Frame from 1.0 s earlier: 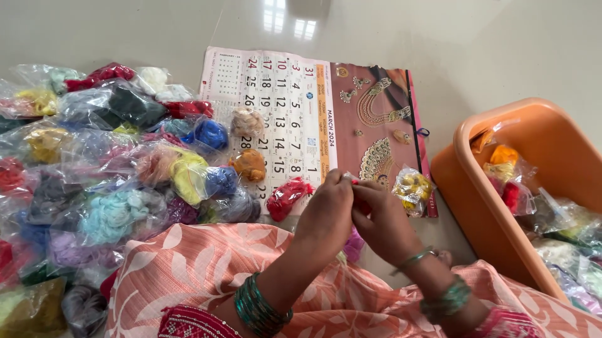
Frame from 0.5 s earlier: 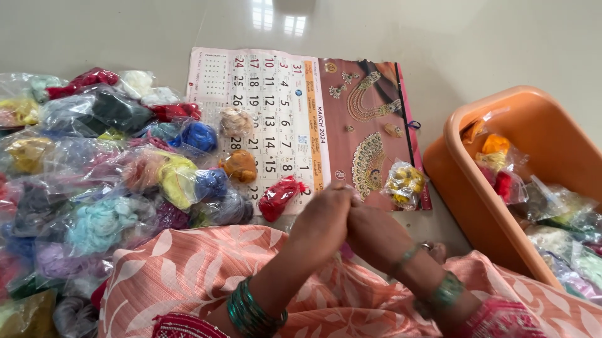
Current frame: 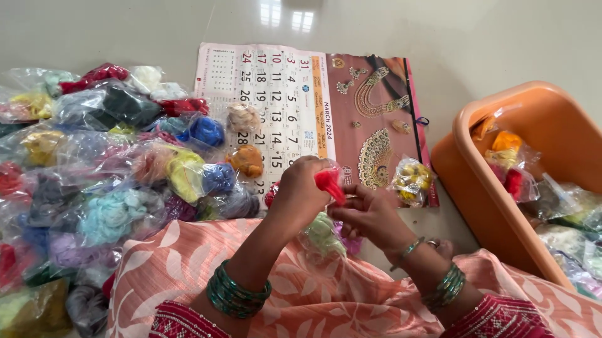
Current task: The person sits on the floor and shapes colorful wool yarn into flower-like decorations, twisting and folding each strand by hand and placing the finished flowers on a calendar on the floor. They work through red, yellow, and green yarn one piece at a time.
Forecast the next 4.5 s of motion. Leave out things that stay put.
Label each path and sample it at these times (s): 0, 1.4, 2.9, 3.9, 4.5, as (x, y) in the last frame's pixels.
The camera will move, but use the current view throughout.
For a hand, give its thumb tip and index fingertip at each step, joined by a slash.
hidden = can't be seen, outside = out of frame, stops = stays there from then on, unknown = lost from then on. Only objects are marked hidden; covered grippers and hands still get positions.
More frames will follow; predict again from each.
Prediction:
bag of bright red yarn: (330, 183) (351, 208) (245, 146) stops
bag of pale green yarn: (323, 235) (323, 235) (323, 235) (318, 185) (264, 160)
left hand: (328, 191)/(329, 165) (331, 187)/(340, 185) (403, 241)/(411, 239) (439, 311)/(448, 302) (434, 294)/(436, 288)
right hand: (336, 214)/(338, 196) (358, 197)/(367, 184) (255, 180)/(246, 174) (331, 183)/(328, 178) (343, 193)/(365, 177)

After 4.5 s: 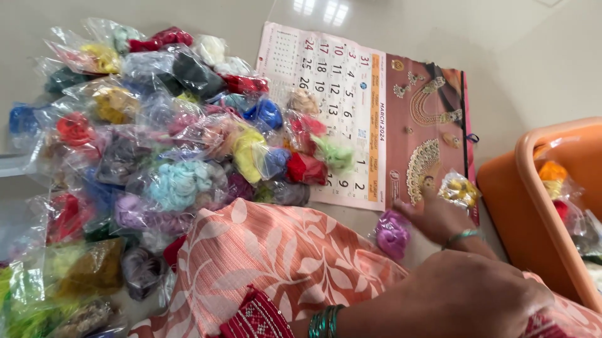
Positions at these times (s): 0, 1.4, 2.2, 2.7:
bag of bright red yarn: (305, 131) (305, 131) (305, 131) (285, 136)
bag of golden yellow yarn: (459, 192) (447, 199) (317, 114) (291, 105)
left hand: (535, 320)/(526, 313) (492, 297)/(496, 296) (433, 183)/(441, 178) (433, 179)/(440, 176)
right hand: (392, 201)/(413, 188) (431, 206)/(446, 175) (329, 93)/(327, 102) (297, 110)/(305, 102)

